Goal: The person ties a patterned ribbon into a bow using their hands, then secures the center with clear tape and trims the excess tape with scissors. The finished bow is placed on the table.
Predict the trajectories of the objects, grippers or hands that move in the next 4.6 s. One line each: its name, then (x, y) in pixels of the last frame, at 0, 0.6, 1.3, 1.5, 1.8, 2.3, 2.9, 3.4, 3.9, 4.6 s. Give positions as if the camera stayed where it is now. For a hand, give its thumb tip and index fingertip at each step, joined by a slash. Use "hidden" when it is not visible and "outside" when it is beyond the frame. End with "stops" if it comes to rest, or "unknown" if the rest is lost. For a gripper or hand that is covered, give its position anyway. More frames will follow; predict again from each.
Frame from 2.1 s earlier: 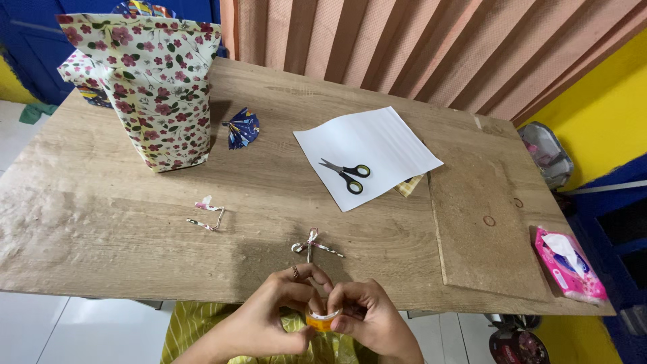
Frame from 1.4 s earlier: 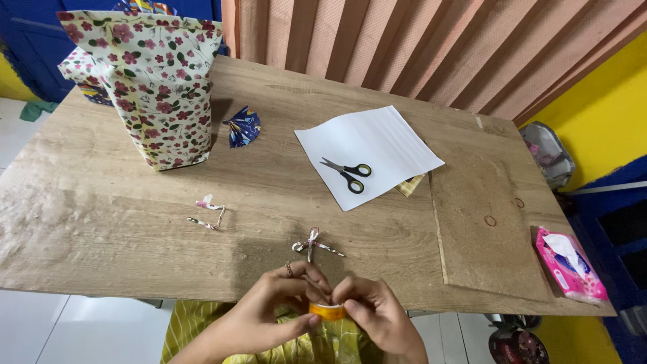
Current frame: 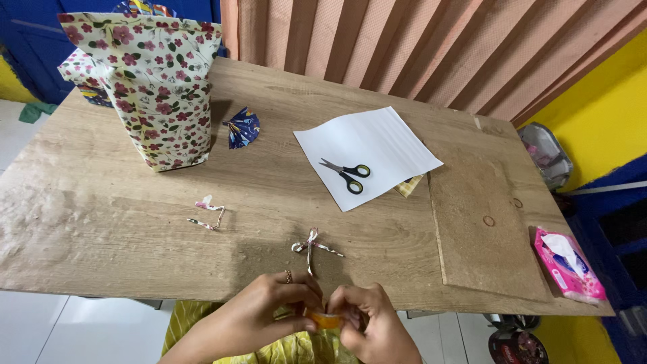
orange roll of clear tape: (326, 320) (322, 318) (323, 317) (321, 310) (325, 312) (323, 321) (325, 329) (325, 328) (327, 324) (331, 289)
left hand: (312, 328)/(316, 312) (313, 329)/(311, 316) (312, 330)/(313, 316) (309, 311)/(315, 303) (302, 316)/(312, 310) (306, 331)/(307, 317) (309, 340)/(310, 327) (306, 341)/(304, 328) (308, 335)/(310, 322) (319, 312)/(320, 300)
right hand: (343, 326)/(334, 310) (333, 331)/(338, 327) (341, 326)/(338, 311) (338, 327)/(332, 315) (326, 326)/(333, 317) (326, 333)/(331, 321) (335, 341)/(337, 329) (338, 338)/(336, 330) (337, 333)/(338, 325) (341, 296)/(346, 266)

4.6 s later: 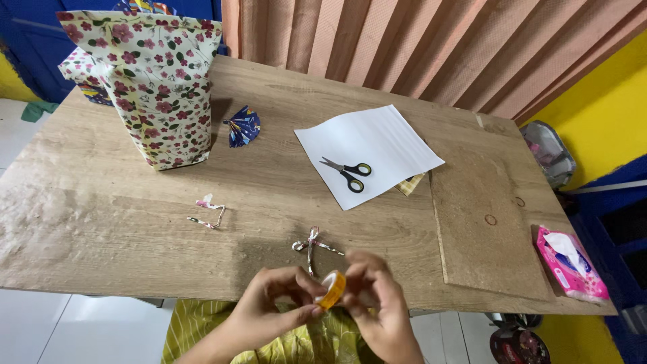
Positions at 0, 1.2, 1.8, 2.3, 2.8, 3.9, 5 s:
orange roll of clear tape: (331, 289) (317, 274) (319, 282) (313, 271) (291, 273) (286, 267) (282, 261)
black-handled scissors: (348, 172) (348, 172) (348, 172) (348, 172) (348, 172) (342, 172) (330, 256)
left hand: (318, 312)/(320, 300) (328, 303)/(330, 285) (317, 316)/(323, 268) (313, 290)/(313, 242) (298, 295)/(287, 285) (301, 281)/(309, 241) (294, 281)/(293, 220)
right hand: (341, 296)/(346, 266) (338, 291)/(342, 280) (333, 282)/(337, 282) (334, 280)/(338, 282) (323, 250)/(327, 253) (344, 188)/(343, 180) (348, 283)/(333, 254)

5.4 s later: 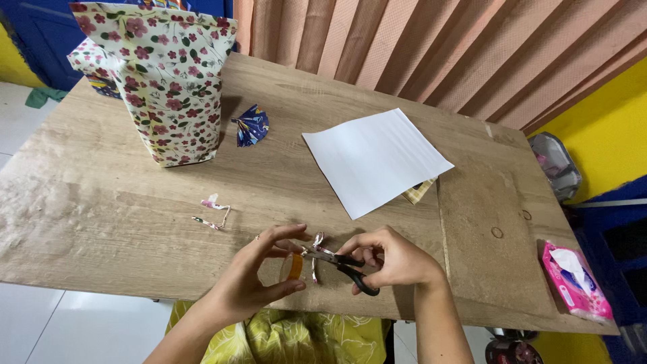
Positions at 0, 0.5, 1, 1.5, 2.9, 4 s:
orange roll of clear tape: (292, 267) (296, 270) (277, 240) hidden hidden hidden
black-handled scissors: (341, 263) (341, 263) (368, 226) (372, 219) stops
patterned ribbon bow: (316, 249) (316, 249) (316, 249) (316, 249) (321, 240) (340, 252)
left hand: (306, 286)/(307, 225) (309, 290)/(314, 226) (284, 251)/(287, 197) (301, 259)/(316, 208) (316, 246)/(310, 242) (330, 261)/(330, 247)
right hand: (358, 287)/(340, 256) (366, 277)/(341, 258) (372, 241)/(370, 222) (341, 235)/(338, 223) (324, 245)/(332, 200) (337, 261)/(374, 200)

